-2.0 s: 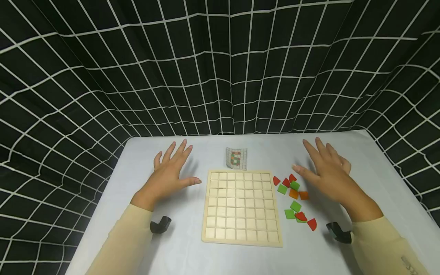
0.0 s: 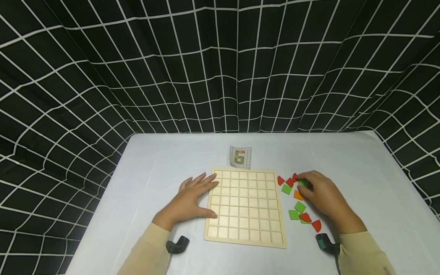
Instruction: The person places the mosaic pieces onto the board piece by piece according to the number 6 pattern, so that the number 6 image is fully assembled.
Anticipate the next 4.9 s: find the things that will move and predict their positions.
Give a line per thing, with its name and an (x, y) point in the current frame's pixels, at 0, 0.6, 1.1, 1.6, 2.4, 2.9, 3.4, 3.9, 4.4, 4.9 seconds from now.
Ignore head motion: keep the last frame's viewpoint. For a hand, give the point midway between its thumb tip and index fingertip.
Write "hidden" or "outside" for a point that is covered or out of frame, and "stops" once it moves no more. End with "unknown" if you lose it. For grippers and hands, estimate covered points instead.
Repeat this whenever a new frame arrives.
green square tile: (303, 183) (301, 181) (296, 183) (286, 183) (269, 181) (255, 177) (246, 179) (244, 183) stops
right hand: (301, 184) (304, 182) (302, 180) (292, 181) (275, 180) (261, 175) (252, 177) (249, 181) stops

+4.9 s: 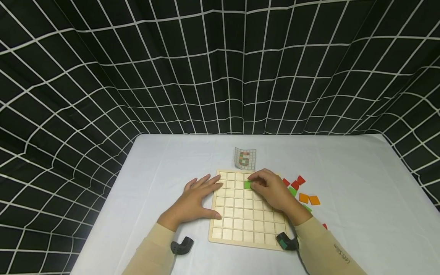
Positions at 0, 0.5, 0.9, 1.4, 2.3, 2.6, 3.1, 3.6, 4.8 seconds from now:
right hand: (254, 183) (256, 182) (262, 178) (277, 167) (308, 153) (311, 156) (304, 167) (303, 177) (305, 178)

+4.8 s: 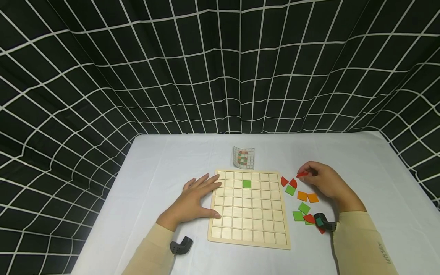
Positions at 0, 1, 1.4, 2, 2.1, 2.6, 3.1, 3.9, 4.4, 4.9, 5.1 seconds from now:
red quarter-circle tile: (302, 173) (302, 169) (296, 172) (285, 173) (282, 172) (270, 176) (263, 179) (256, 183) stops
right hand: (303, 176) (305, 168) (302, 172) (291, 171) (288, 172) (275, 176) (267, 176) (261, 183) stops

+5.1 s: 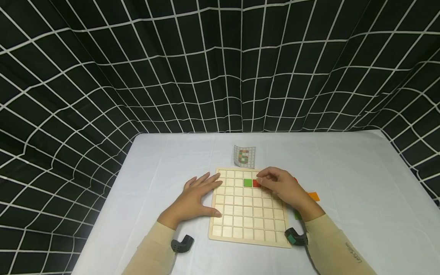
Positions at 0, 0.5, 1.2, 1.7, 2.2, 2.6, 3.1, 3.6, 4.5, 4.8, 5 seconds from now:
red quarter-circle tile: (294, 182) (294, 182) (294, 182) (294, 182) (294, 182) (293, 179) (296, 178) (299, 174) (299, 167) (298, 165) (295, 166)
right hand: (262, 179) (276, 166) (290, 163) (299, 164) (296, 175) (296, 179) (298, 179) (304, 170) (302, 168) (301, 165) (298, 166)

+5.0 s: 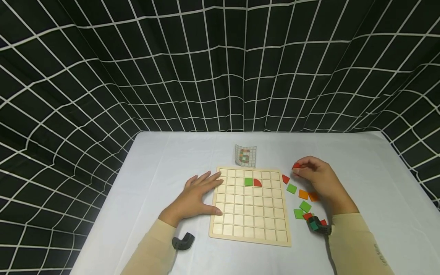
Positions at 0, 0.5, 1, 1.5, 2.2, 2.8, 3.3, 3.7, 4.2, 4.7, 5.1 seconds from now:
red quarter-circle tile: (296, 166) (285, 166) (272, 173) (258, 179) (241, 180) stops
right hand: (299, 166) (289, 165) (276, 171) (262, 180) (246, 179) (244, 178) (244, 177) (245, 172) (260, 162) (282, 160) (290, 166)

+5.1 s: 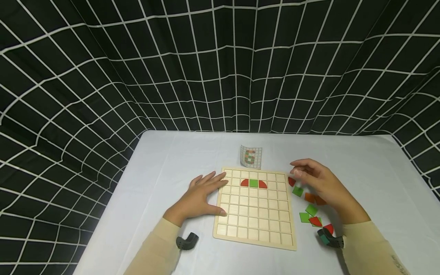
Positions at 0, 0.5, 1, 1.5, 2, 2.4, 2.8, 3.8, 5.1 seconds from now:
green square tile: (298, 191) (298, 191) (298, 191) (297, 191) (298, 190) (299, 189) (297, 187) (279, 194) (255, 201)
right hand: (297, 168) (299, 172) (300, 186) (301, 192) (302, 189) (302, 186) (302, 184) (285, 192) (262, 199)

